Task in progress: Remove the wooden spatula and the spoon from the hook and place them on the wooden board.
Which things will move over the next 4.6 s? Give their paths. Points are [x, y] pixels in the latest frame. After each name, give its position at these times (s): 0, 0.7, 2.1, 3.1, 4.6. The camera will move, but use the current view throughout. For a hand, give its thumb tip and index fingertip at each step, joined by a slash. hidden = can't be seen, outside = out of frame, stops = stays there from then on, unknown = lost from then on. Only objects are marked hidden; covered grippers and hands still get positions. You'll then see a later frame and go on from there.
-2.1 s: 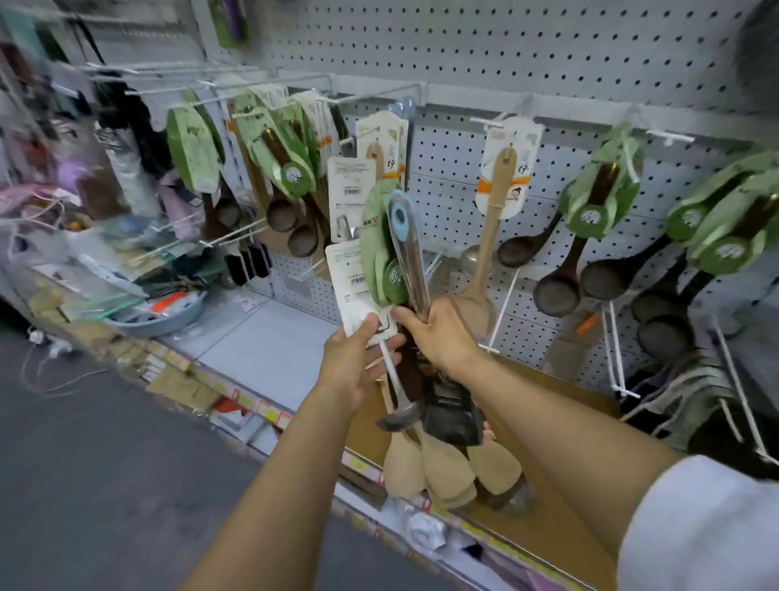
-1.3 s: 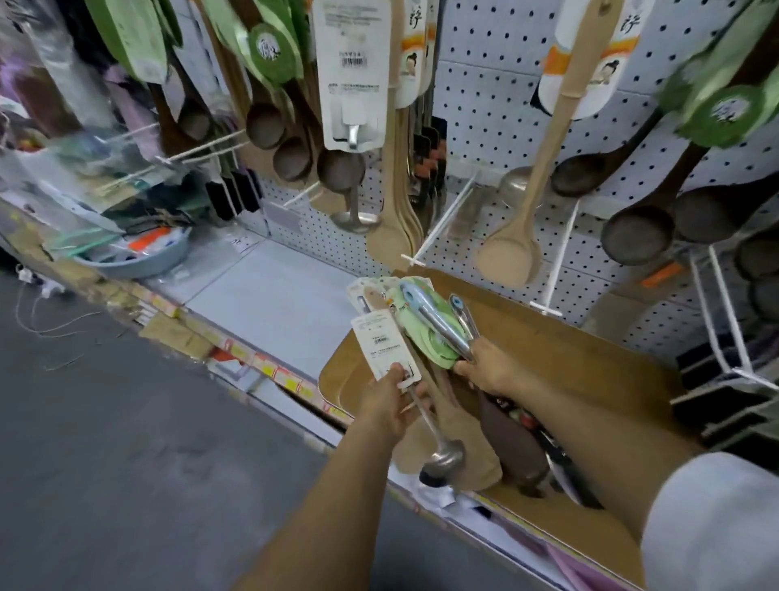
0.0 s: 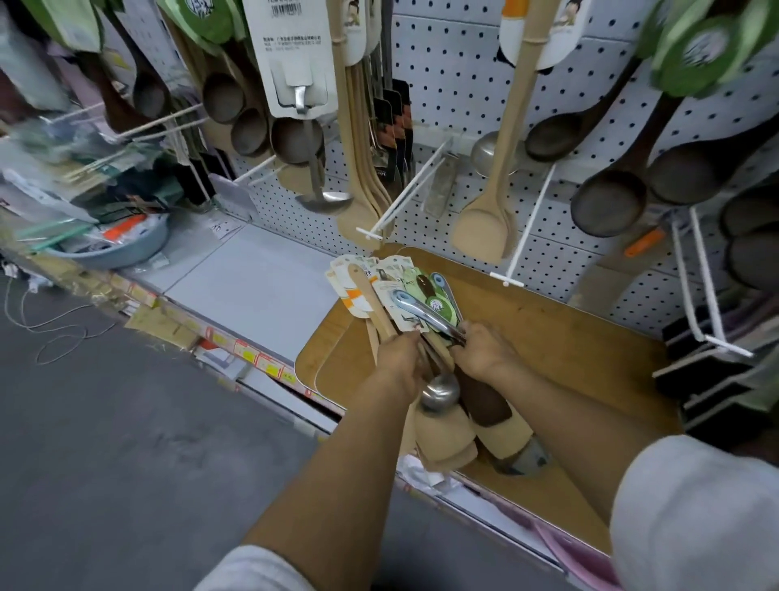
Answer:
light wooden spatula with white-orange card: [510, 128] [510, 128] [521, 109] [503, 149] [396, 159]
pair of light wooden spatulas with cards: hidden hidden hidden outside [509, 88]
left hand: [420, 337]/[422, 337] [392, 310]/[392, 299] [340, 119]/[358, 120] [459, 130]/[468, 102] [407, 152]/[398, 142]
right hand: [454, 346]/[457, 339] [417, 328]/[402, 331] [481, 141]/[493, 129] [478, 140]/[490, 123] [503, 123]/[522, 109]

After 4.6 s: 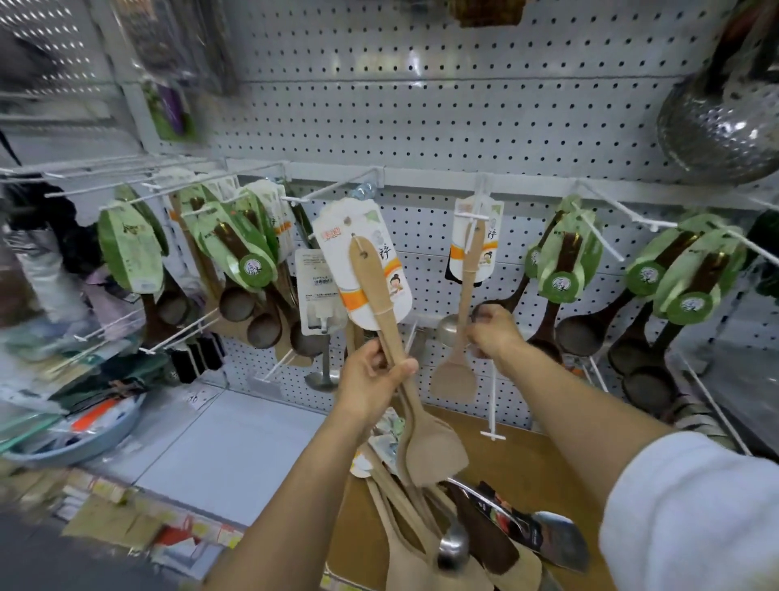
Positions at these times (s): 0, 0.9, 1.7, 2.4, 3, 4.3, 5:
light wooden spatula with white-orange card: [396, 353] [407, 356] [336, 424] [189, 512] [261, 469] [244, 491] [244, 491]
pair of light wooden spatulas with cards: [464, 311] [449, 333] [358, 398] [198, 494] [269, 463] [287, 435] [287, 435]
left hand: [414, 362]/[404, 353] [424, 369]/[418, 362] [360, 425]/[363, 405] [201, 493]/[209, 502] [265, 478]/[276, 471] [265, 453]/[277, 453] [240, 359]/[251, 357]
right hand: [462, 325]/[470, 313] [460, 331]/[451, 333] [367, 391]/[359, 398] [202, 542]/[214, 526] [266, 488]/[264, 489] [282, 461]/[278, 453] [340, 389]/[341, 376]

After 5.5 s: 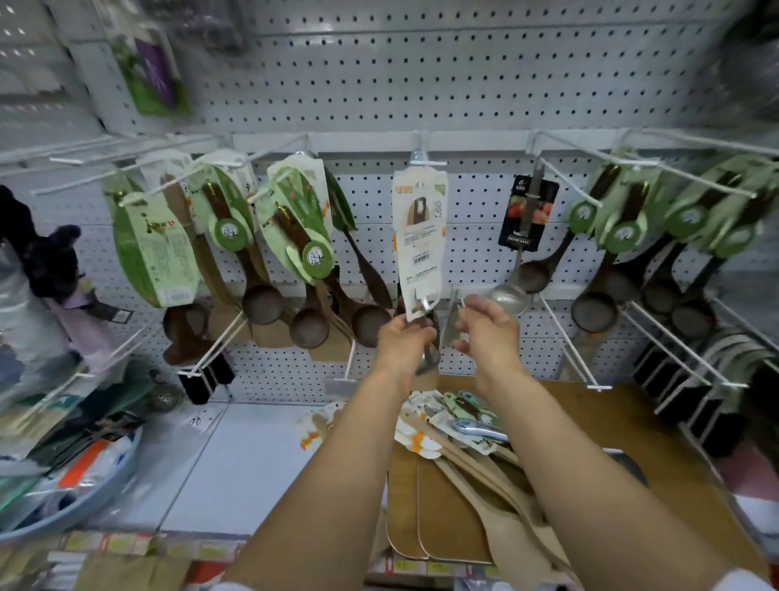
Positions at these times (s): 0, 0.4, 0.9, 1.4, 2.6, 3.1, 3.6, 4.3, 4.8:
steel ladle with white barcode card: [422, 299] [420, 323] [336, 328] [328, 329] [270, 427] [219, 496] [257, 463] [285, 456] [281, 459]
bunch of light wooden spatulas with cards: [420, 217] [420, 217] [412, 290] [401, 302] [270, 444] [190, 458] [254, 434] [281, 438] [270, 439]
left hand: [433, 335]/[432, 319] [428, 344]/[434, 334] [352, 347]/[360, 343] [344, 346]/[352, 341] [289, 432]/[295, 419] [236, 511]/[249, 503] [276, 481]/[279, 477] [310, 471]/[312, 469] [310, 475]/[311, 480]
right hand: [466, 311]/[465, 296] [457, 328]/[453, 314] [411, 300]/[414, 284] [390, 295]/[399, 287] [295, 421]/[308, 414] [244, 490]/[255, 484] [292, 457]/[302, 460] [313, 445]/[318, 444] [323, 448]/[325, 442]

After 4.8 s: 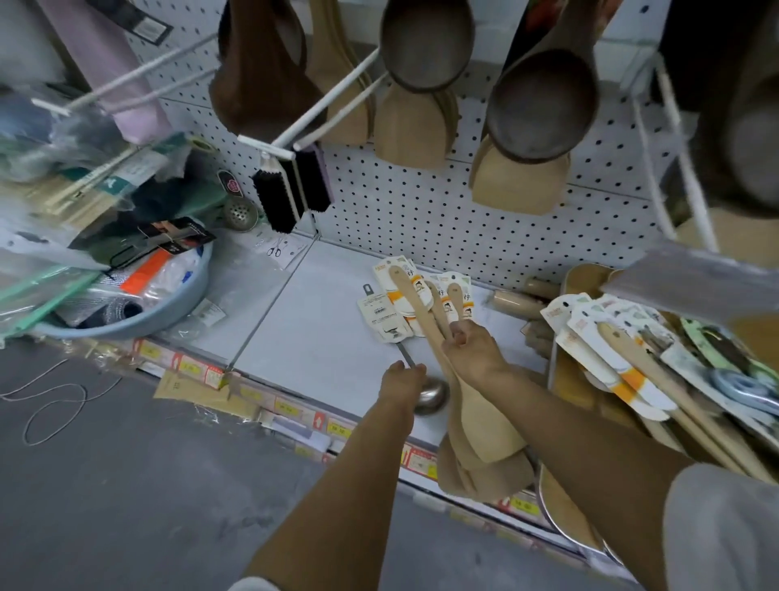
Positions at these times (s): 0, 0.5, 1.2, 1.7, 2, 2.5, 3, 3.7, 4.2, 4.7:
steel ladle with white barcode card: [402, 350] [420, 374] stops
bunch of light wooden spatulas with cards: [450, 359] [480, 399] stops
dark wooden ladle with green card: [749, 110] [749, 110] [749, 110] [749, 110] [749, 110] [749, 110] [749, 110] [749, 110] outside outside
left hand: [425, 370]/[424, 375] [464, 358]/[477, 363] [686, 74]/[693, 50] outside outside outside unknown
right hand: [449, 339]/[449, 328] [511, 362]/[509, 347] outside outside outside outside unknown

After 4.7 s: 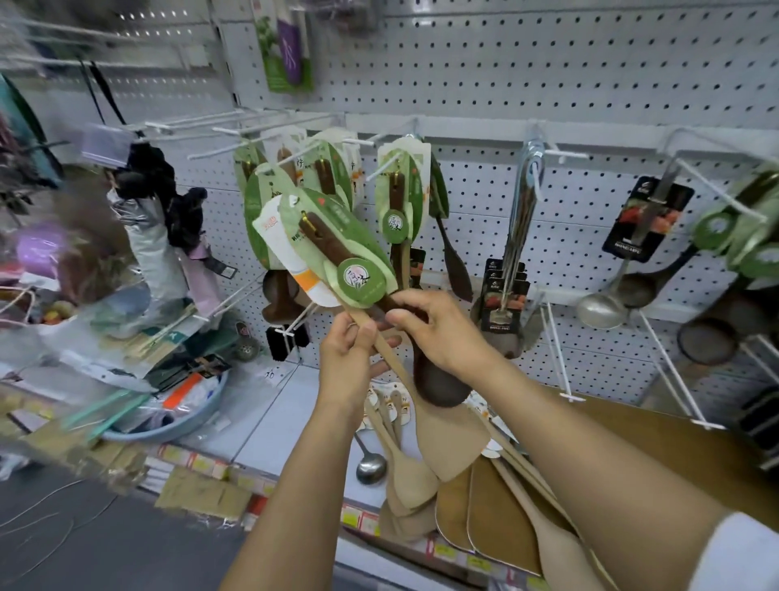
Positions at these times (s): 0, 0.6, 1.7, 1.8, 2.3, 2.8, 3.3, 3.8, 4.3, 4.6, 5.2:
single light wooden spatula with card: [383, 351] [328, 453] [374, 427] [375, 428] [373, 433] [386, 455] stops
dark wooden ladle with green card: [369, 290] [297, 403] [395, 425] [396, 421] [391, 425] [397, 439] stops
green-carded dark ladle paired with wooden spatula: [396, 232] [396, 232] [396, 232] [396, 232] [396, 232] [396, 232] [396, 232] [396, 235] [387, 242] [374, 257] [354, 288]
left hand: [368, 323]/[377, 312] [305, 429]/[316, 416] [370, 419]/[371, 412] [372, 421]/[366, 410] [375, 434]/[376, 423] [368, 403]/[367, 393] [347, 333]/[351, 323] [338, 292]/[345, 285] [340, 290]/[346, 282] [350, 299]/[354, 280] [363, 323]/[367, 308]
right hand: [386, 310]/[380, 313] [314, 421]/[318, 435] [396, 431]/[399, 425] [397, 432]/[398, 425] [396, 431]/[393, 434] [376, 406]/[369, 402] [357, 341]/[346, 333] [385, 260]/[408, 253] [379, 266]/[387, 260] [367, 283]/[373, 278] [343, 321]/[347, 307]

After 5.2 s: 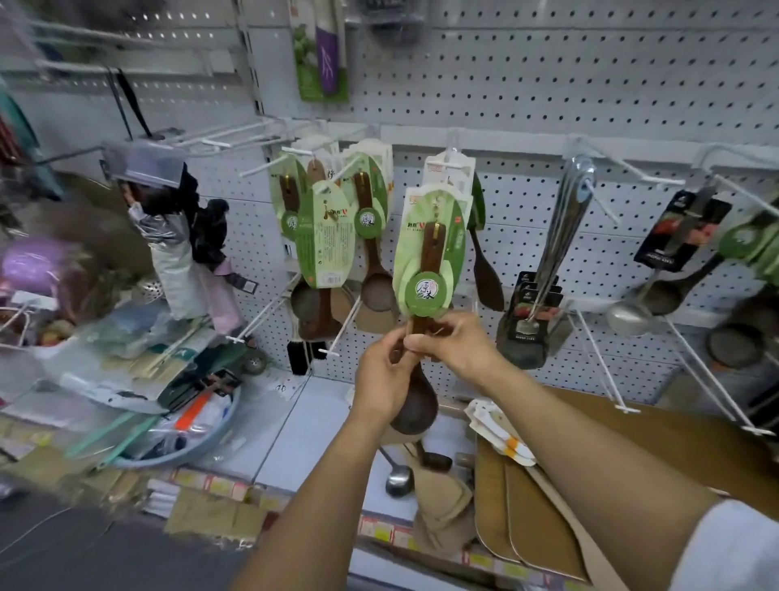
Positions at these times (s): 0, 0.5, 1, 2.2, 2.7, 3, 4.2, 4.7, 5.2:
green-carded dark ladle paired with wooden spatula: [424, 311] [375, 312] [378, 317] [389, 325] [371, 340] [357, 354] [310, 468] [346, 449] [353, 434]
bunch of light wooden spatulas with cards: [450, 173] [443, 267] [434, 267] [444, 294] [429, 332] [416, 357] [354, 466] [376, 447] [370, 436]
left hand: [423, 343]/[424, 328] [396, 343]/[402, 333] [389, 330]/[381, 320] [405, 343]/[400, 333] [394, 367]/[387, 353] [385, 387]/[376, 373] [344, 494]/[342, 494] [357, 460]/[360, 462] [352, 450]/[357, 446]
right hand: [405, 342]/[407, 327] [435, 314]/[430, 305] [423, 267]/[435, 264] [430, 293]/[434, 292] [413, 334]/[422, 337] [398, 361]/[406, 364] [339, 462]/[350, 458] [360, 439]/[368, 433] [355, 422]/[367, 408]

